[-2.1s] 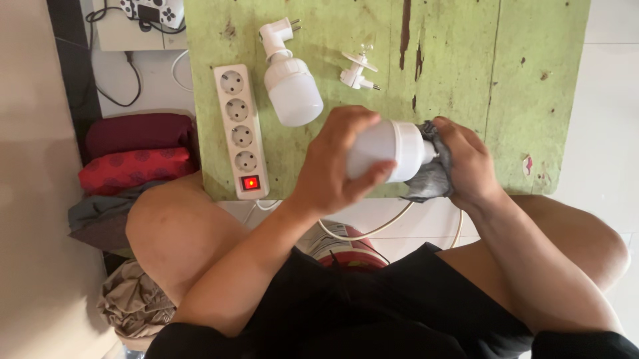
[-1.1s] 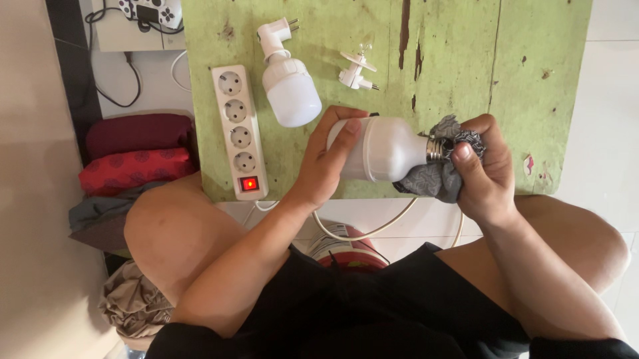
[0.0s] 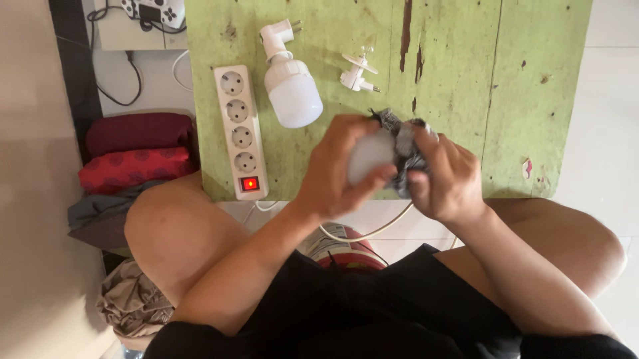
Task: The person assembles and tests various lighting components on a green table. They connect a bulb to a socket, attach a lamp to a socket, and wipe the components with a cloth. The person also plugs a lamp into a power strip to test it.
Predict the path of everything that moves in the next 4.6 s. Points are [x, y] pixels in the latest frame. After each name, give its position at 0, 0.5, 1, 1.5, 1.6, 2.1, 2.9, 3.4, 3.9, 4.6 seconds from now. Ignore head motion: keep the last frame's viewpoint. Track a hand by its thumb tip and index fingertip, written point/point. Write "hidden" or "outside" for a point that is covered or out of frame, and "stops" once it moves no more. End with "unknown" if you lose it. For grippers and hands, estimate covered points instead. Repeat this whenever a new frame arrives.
large white LED bulb: [381, 160] [389, 178] [385, 167] [377, 165] [369, 164] [372, 147] [373, 146] [377, 186] [376, 195] [405, 160]
grey cloth: [407, 152] [419, 155] [421, 153] [418, 159] [410, 166] [435, 156] [428, 165] [423, 158] [395, 163] [457, 155]
left hand: [395, 171]/[374, 124] [403, 209]/[384, 162] [387, 180]/[364, 131] [371, 159]/[358, 127] [367, 146]/[354, 123] [374, 165]/[347, 105] [362, 153]/[356, 89] [359, 169]/[378, 129] [365, 197]/[359, 110] [356, 139]/[370, 156]
right hand: [408, 165]/[414, 125] [432, 136]/[417, 152] [436, 131]/[423, 146] [430, 153]/[424, 139] [416, 179]/[427, 160] [464, 134]/[423, 130] [443, 145]/[430, 135] [430, 152]/[431, 120] [410, 180]/[389, 147] [429, 199]/[455, 123]

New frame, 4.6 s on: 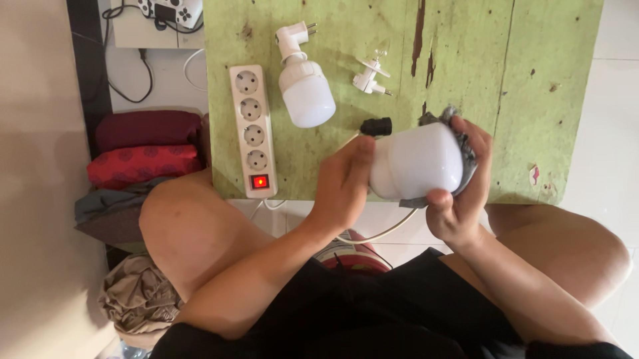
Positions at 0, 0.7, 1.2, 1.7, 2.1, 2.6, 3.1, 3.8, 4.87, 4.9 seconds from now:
large white LED bulb: [414, 162] [397, 180] [390, 187] [405, 202] [390, 183] [392, 184] [366, 133] [464, 83] [443, 55] [443, 55]
grey cloth: [462, 160] [430, 172] [433, 187] [420, 178] [429, 233] [440, 217] [481, 128] [513, 149] stops
left hand: [369, 140]/[379, 159] [382, 171]/[368, 171] [366, 154]/[359, 171] [380, 192]/[370, 185] [323, 131]/[354, 166] [342, 137]/[356, 177] [329, 126]/[353, 141] [384, 156]/[389, 156] [343, 119]/[349, 122] [341, 117]/[347, 119]
right hand: [438, 198]/[462, 129] [424, 169]/[429, 143] [424, 194]/[422, 168] [421, 162]/[406, 165] [430, 170]/[415, 159] [419, 218]/[424, 213] [476, 123]/[474, 107] [463, 94]/[510, 60] [443, 48]/outside [446, 46]/outside

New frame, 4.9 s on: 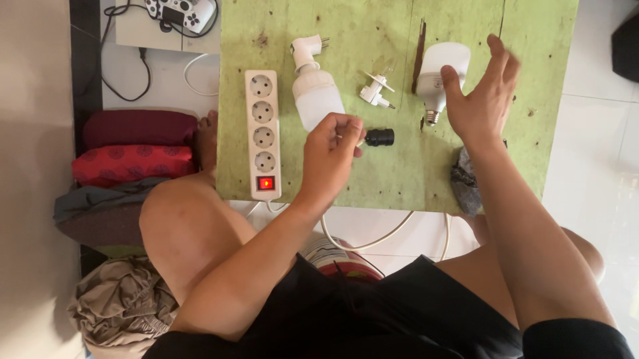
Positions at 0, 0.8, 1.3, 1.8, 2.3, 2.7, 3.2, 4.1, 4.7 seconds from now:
white night-light socket with disc: [374, 91] [387, 95] [407, 144] [412, 150] [407, 150] [406, 148] [406, 148] [400, 143] [405, 149]
small clear glass bulb: [385, 70] [416, 108] [439, 137] [433, 154] [439, 157] [434, 154] [439, 154] [438, 151] [455, 160]
left hand: [359, 123]/[363, 126] [384, 137]/[367, 101] [403, 154]/[403, 128] [403, 149]/[414, 139] [392, 137]/[410, 135] [390, 136]/[408, 133] [391, 136]/[408, 135] [375, 129]/[396, 121] [384, 133]/[408, 125]
right hand: [446, 72]/[494, 37] [383, 117]/[406, 81] [442, 151]/[444, 120] [441, 158]/[433, 149] [428, 174]/[446, 140] [435, 167]/[448, 133] [431, 168]/[447, 143] [443, 158]/[445, 140] [419, 187]/[441, 131]

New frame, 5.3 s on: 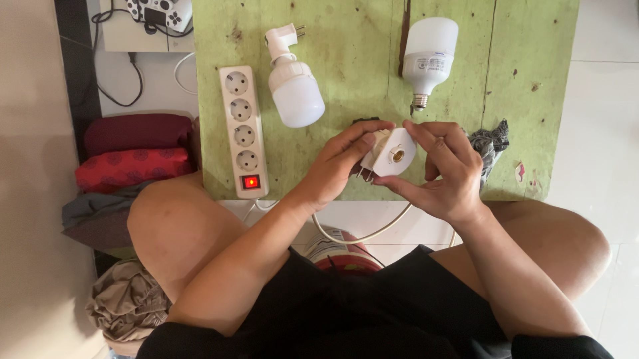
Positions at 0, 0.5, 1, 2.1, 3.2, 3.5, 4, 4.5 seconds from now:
white night-light socket with disc: [389, 153] [411, 135] [372, 67] [365, 68] stops
small clear glass bulb: hidden hidden hidden [388, 53] [371, 54] stops
large white LED bulb: [297, 93] [297, 93] [297, 93] [297, 93] [294, 94] [291, 93] [380, 172] [385, 172]
white plug-in bulb socket adapter: [281, 40] [281, 40] [281, 40] [281, 40] [281, 40] [278, 19] [415, 85] [447, 167]
left hand: [370, 135]/[393, 128] [353, 127]/[356, 98] [293, 108]/[288, 76] [290, 108]/[285, 79] [264, 89]/[245, 64] [276, 80]/[252, 63] [383, 184]/[386, 116] [393, 207]/[396, 133]
right hand: [379, 181]/[411, 122] [397, 157]/[429, 102] [374, 96]/[371, 38] [383, 63]/[367, 37] [297, 117]/[306, 54] [298, 117]/[337, 49] [443, 203]/[437, 118] [459, 162]/[459, 133]

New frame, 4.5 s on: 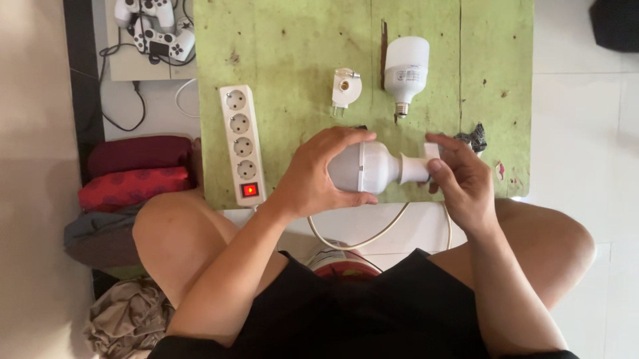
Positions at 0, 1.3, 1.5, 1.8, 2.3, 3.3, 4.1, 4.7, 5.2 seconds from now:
large white LED bulb: [363, 167] [412, 160] [400, 163] [400, 158] [389, 164] [489, 128] [460, 140] [441, 152] [430, 139]
white plug-in bulb socket adapter: [419, 166] [349, 152] [344, 155] [339, 151] [336, 152] [324, 158] [339, 130] [340, 141] [342, 142]
left hand: [375, 202]/[372, 135] [357, 163]/[352, 137] [344, 133]/[347, 146] [331, 124]/[340, 146] [327, 126]/[333, 146] [323, 121]/[327, 153] [319, 121]/[326, 117] [321, 114]/[345, 120] [326, 116]/[350, 123]
right hand: [430, 162]/[428, 138] [469, 147]/[433, 175] [448, 157]/[426, 172] [430, 223]/[498, 129] [411, 195]/[429, 146] [535, 134]/[470, 127] [503, 128]/[440, 132] [490, 130]/[433, 114] [458, 120]/[406, 129]

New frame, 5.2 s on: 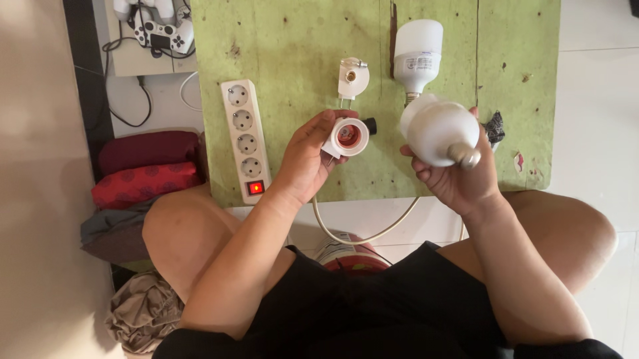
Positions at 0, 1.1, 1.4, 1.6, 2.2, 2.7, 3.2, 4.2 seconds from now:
large white LED bulb: [441, 133] [404, 148] [400, 154] [408, 158] [397, 174] [397, 170] [393, 169] [366, 176]
white plug-in bulb socket adapter: [345, 138] [337, 132] [334, 134] [343, 147] [339, 152] [338, 153] [337, 153] [309, 166]
left hand: [326, 111]/[353, 117] [336, 121]/[333, 117] [341, 124]/[333, 119] [359, 144]/[352, 132] [339, 123]/[338, 144] [338, 123]/[340, 145] [333, 123]/[336, 147] [310, 135]/[308, 151]
right hand: [475, 110]/[416, 120] [407, 182]/[447, 139] [412, 189]/[437, 136] [465, 145]/[419, 149] [415, 182]/[422, 125] [419, 188]/[440, 144] [421, 208]/[438, 141] [414, 182]/[389, 172]

